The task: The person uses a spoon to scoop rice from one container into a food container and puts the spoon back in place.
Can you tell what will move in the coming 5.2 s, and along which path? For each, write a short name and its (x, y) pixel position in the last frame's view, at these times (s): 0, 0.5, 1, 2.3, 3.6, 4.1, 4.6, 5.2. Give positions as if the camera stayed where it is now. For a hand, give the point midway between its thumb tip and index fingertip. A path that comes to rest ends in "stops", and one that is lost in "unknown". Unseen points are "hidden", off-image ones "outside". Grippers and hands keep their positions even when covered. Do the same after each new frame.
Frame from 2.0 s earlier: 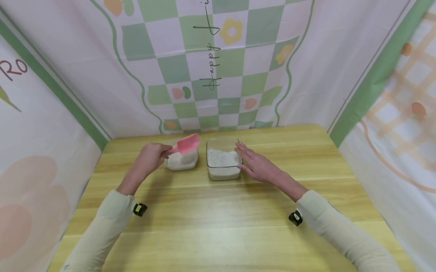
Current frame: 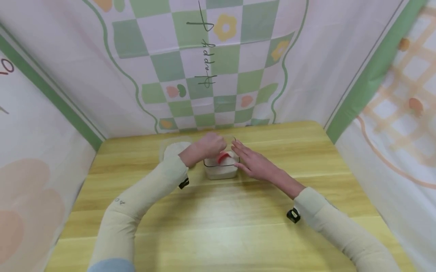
pink plastic scoop: (223, 158) (223, 159) (221, 158) (212, 154) (167, 154) (156, 156) (154, 156) (154, 151)
left hand: (229, 150) (227, 155) (221, 157) (205, 159) (161, 162) (152, 163) (149, 162) (149, 158)

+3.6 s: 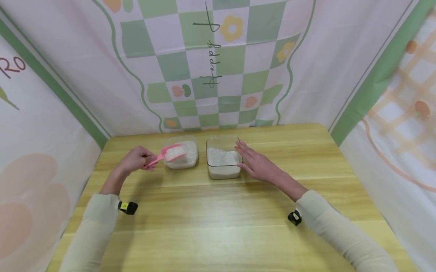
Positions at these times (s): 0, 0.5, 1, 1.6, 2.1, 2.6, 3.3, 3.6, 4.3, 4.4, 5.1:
pink plastic scoop: (171, 153) (161, 155) (158, 155) (158, 150) (160, 145) (163, 140) (191, 136) (209, 138) (215, 148) (215, 150) (221, 159)
left hand: (165, 161) (156, 162) (153, 161) (154, 157) (158, 152) (159, 150) (186, 143) (199, 142) (223, 147) (223, 148) (230, 157)

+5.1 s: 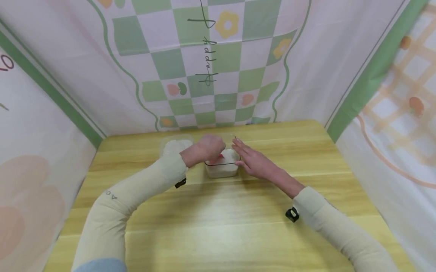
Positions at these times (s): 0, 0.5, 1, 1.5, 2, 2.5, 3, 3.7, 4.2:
pink plastic scoop: (218, 157) (218, 158) (219, 157) (221, 156) (217, 154) (208, 150) (191, 143) (169, 142) (165, 144)
left hand: (227, 156) (223, 154) (217, 156) (216, 158) (210, 159) (200, 156) (185, 151) (165, 151) (162, 151)

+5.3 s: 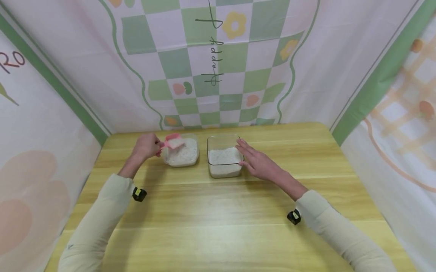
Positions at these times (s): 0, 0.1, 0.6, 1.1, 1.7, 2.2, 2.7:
pink plastic scoop: (173, 141) (172, 141) (168, 142) (168, 140) (173, 138) (197, 134) (220, 149)
left hand: (172, 148) (171, 149) (167, 149) (164, 151) (170, 147) (189, 136) (217, 140)

